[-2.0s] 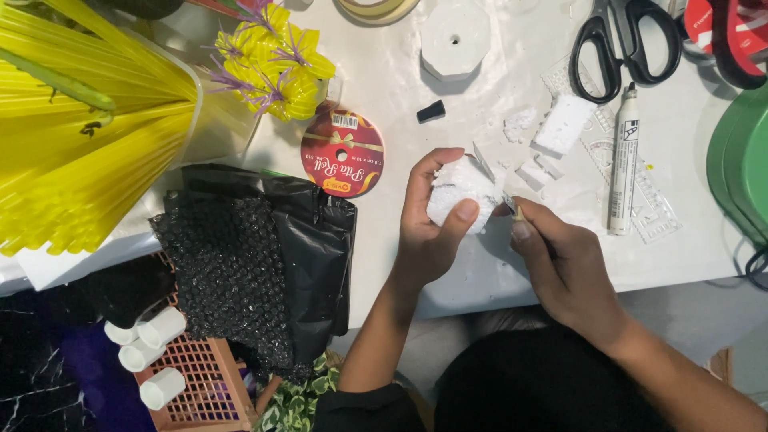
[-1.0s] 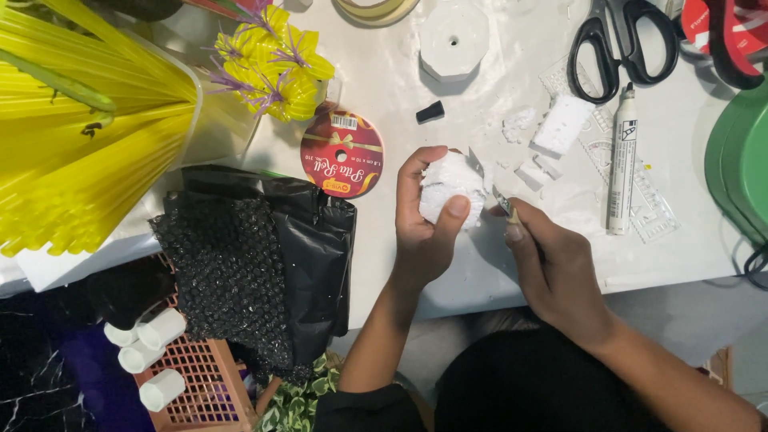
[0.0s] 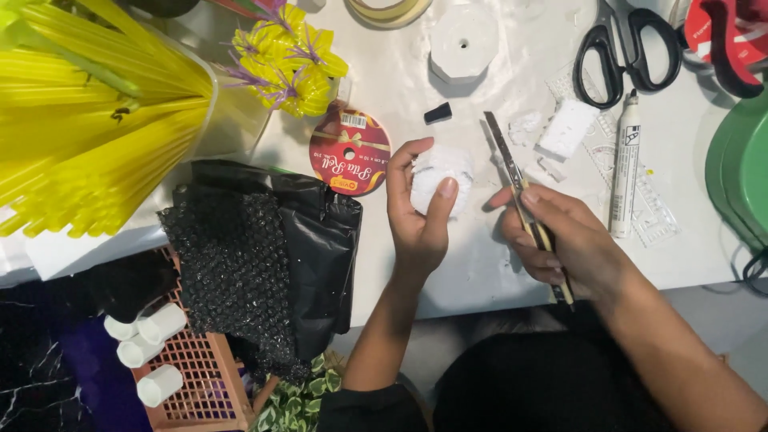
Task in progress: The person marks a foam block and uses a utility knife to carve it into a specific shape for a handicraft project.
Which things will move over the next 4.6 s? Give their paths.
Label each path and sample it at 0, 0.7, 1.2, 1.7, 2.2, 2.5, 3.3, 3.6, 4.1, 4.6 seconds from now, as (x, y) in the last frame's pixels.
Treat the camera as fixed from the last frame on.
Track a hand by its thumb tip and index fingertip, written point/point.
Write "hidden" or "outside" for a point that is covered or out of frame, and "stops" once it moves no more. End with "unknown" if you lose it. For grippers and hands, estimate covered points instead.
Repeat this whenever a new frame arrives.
carved white foam block: (440, 181) (449, 187) (464, 211) (454, 206) (456, 208) (457, 205) (449, 203) (455, 192) (545, 135) (604, 160)
yellow utility knife: (528, 206) (555, 221) (561, 244) (549, 249) (560, 194) (549, 190) (556, 206) stops
small white octagonal pot: (463, 46) (463, 46) (463, 46) (463, 46) (463, 46) (463, 46) (463, 46) (463, 46) (463, 46) (459, 119)
left hand: (447, 182)/(429, 146) (435, 200)/(434, 141) (484, 199)/(468, 170) (471, 196)/(473, 188) (465, 201)/(470, 164) (443, 198)/(449, 158) (450, 205)/(433, 147) (473, 203)/(450, 150) (475, 121)/(457, 76) (496, 142)/(426, 82)
right hand: (524, 192)/(493, 206) (545, 212)/(511, 158) (553, 236)/(526, 272) (540, 249)/(517, 278) (549, 212)/(571, 163) (534, 215)/(556, 168) (512, 135)/(518, 124) (580, 107)/(564, 75) (547, 165)/(575, 102) (594, 189)/(641, 114)

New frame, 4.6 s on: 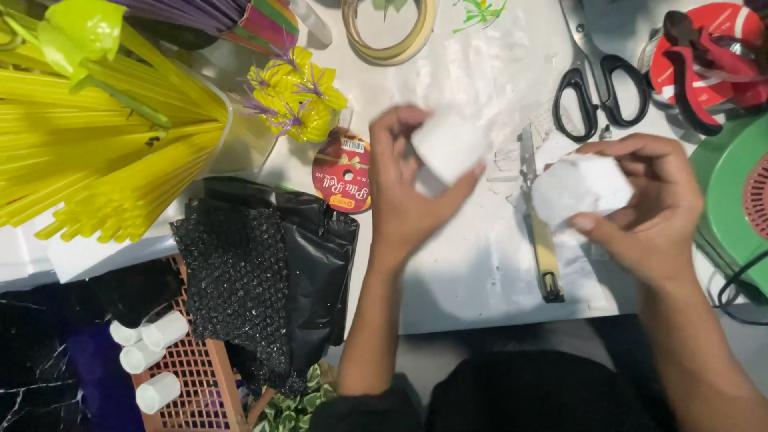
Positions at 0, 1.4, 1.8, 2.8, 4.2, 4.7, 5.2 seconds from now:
carved white foam block: (582, 190) (467, 217) (472, 219) (473, 216) (413, 276) (422, 241) (440, 239)
small white octagonal pot: (449, 149) (440, 238) (443, 237) (441, 234) (469, 211) (470, 134) (470, 136)
left hand: (481, 171)/(420, 116) (461, 238)/(441, 194) (465, 240)/(441, 193) (460, 235)/(437, 195) (402, 269)/(400, 241) (421, 243)/(403, 203) (477, 262)/(445, 217)
right hand: (573, 216)/(614, 149) (495, 250)/(459, 196) (488, 245)/(468, 190) (494, 242)/(469, 184) (475, 248)/(451, 192) (464, 163)/(459, 102) (534, 234)/(559, 213)

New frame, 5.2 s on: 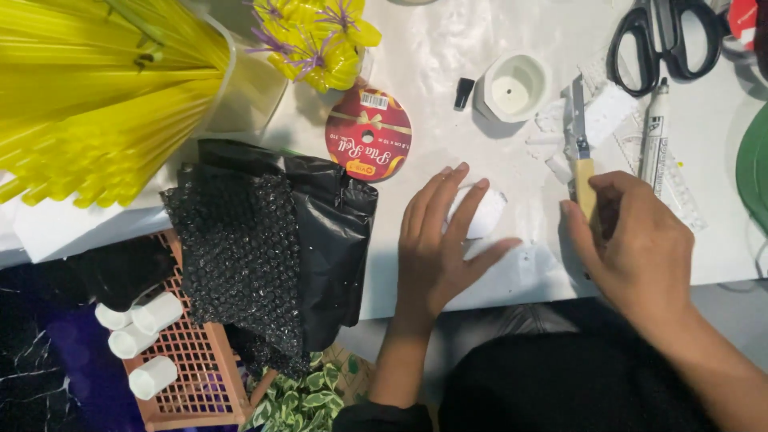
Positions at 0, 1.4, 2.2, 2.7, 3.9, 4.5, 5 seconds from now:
carved white foam block: (478, 211) (481, 214) (482, 213) (512, 202) (529, 171) (524, 172) (512, 173)
yellow utility knife: (584, 178) (516, 268) (517, 267) (606, 245) (588, 203) (582, 204) (573, 205)
left hand: (520, 237)/(485, 186) (495, 235)/(497, 204) (495, 237)/(498, 206) (532, 237)/(510, 167) (550, 184)/(539, 138) (532, 193)/(531, 145) (488, 158)/(518, 136)
right hand: (573, 207)/(604, 184) (509, 290)/(517, 247) (513, 291)/(519, 247) (616, 262)/(595, 217) (572, 202)/(573, 216) (562, 200)/(568, 215) (554, 198)/(565, 205)

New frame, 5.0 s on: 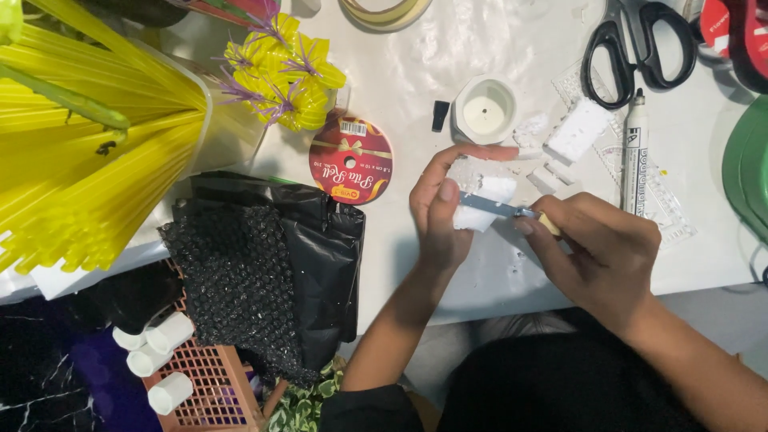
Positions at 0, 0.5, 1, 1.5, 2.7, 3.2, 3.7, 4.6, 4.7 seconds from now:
carved white foam block: (482, 194) (494, 212) (495, 209) (488, 204) (492, 210) (498, 219) (495, 224) (495, 237) (493, 238)
yellow utility knife: (546, 222) (559, 237) (550, 233) (555, 235) (559, 233) (563, 240) (564, 243) (567, 253) (567, 253)
left hand: (455, 183)/(487, 156) (478, 206)/(510, 177) (476, 175)/(520, 170) (467, 172)/(511, 167) (475, 178)/(515, 175) (485, 189)/(522, 184) (478, 194)/(521, 188) (482, 217)/(527, 210) (478, 218)/(524, 208)
right hand: (527, 216)/(539, 222) (541, 233)/(547, 230) (532, 226)/(542, 240) (539, 229)/(551, 242) (542, 229)/(558, 243) (543, 232)/(550, 239) (539, 240)/(551, 240) (537, 251)/(552, 247) (539, 253)/(556, 248)

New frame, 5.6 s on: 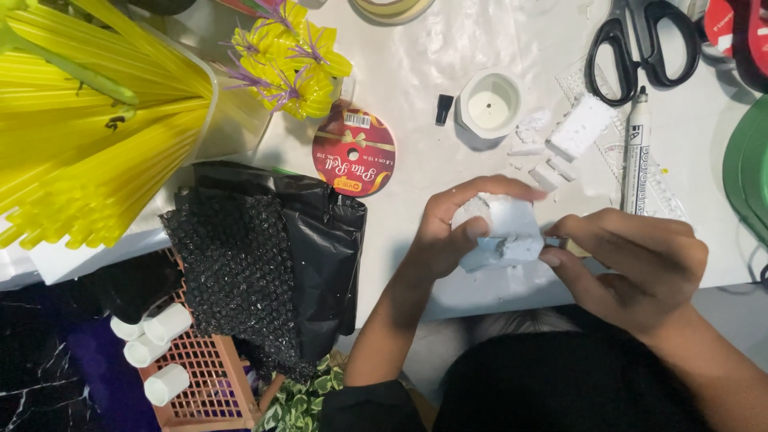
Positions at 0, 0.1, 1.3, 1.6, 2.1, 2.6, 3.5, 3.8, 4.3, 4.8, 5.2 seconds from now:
carved white foam block: (497, 230) (498, 224) (504, 228) (502, 222) (472, 201) (464, 194) (477, 217) (454, 209) (433, 204) (483, 211) (503, 203)
yellow utility knife: (574, 246) (575, 243) (575, 246) (594, 233) (591, 200) (594, 214) (594, 243) (628, 218) (612, 218) (558, 233) (571, 207)
small white foam sliver: hidden hidden hidden hidden hidden hidden (528, 206) (466, 164) (422, 155) stops
left hand: (483, 221)/(534, 197) (475, 221)/(519, 170) (496, 212)/(521, 192) (492, 203)/(521, 186) (467, 188)/(482, 162) (462, 175)/(474, 154) (517, 209)/(516, 200) (469, 179)/(460, 159) (429, 170)/(398, 135) (446, 161)/(482, 178) (485, 191)/(492, 164)
right hand: (542, 244)/(560, 239) (549, 244)/(564, 232) (547, 246)/(564, 235) (569, 229)/(575, 226) (554, 197)/(539, 214) (571, 212)/(545, 213) (563, 283)/(552, 246) (578, 227)/(584, 211) (560, 233)/(554, 194) (558, 238)/(542, 227) (560, 214)/(555, 200)

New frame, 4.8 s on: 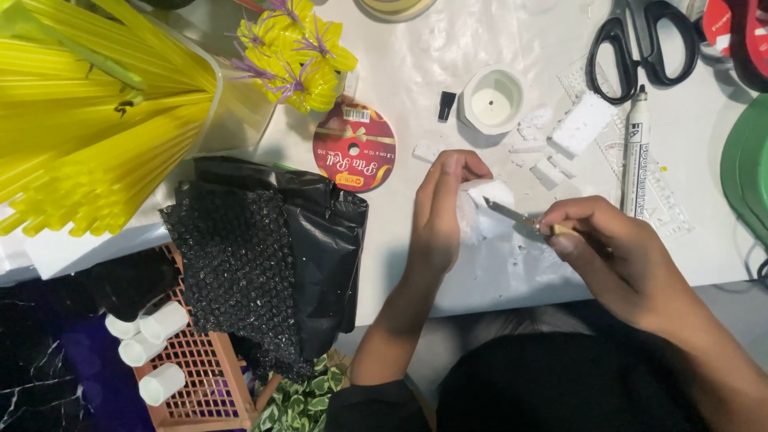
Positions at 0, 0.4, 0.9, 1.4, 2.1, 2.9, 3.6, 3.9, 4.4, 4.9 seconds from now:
carved white foam block: (485, 210) (505, 202) (493, 196) (500, 203) (497, 199) (480, 189) (463, 183) (465, 184) (482, 189) (492, 196)
yellow utility knife: (559, 232) (571, 206) (537, 234) (536, 235) (539, 230) (557, 232) (581, 205) (582, 204) (545, 234) (550, 235)
left hand: (449, 159)/(484, 177) (487, 190)/(494, 164) (478, 173)/(491, 160) (486, 175)/(501, 177) (476, 171)/(494, 175) (456, 167)/(471, 167) (435, 161)/(452, 157) (436, 160)/(453, 161) (456, 164)/(474, 168) (469, 168)/(485, 179)
right hand: (559, 237)/(543, 226) (561, 213)/(556, 199) (535, 239)/(524, 237) (534, 236)/(520, 235) (535, 232)/(532, 236) (543, 235)/(541, 235) (584, 212)/(557, 241) (586, 208)/(550, 226) (528, 251)/(521, 228) (531, 241)/(519, 227)

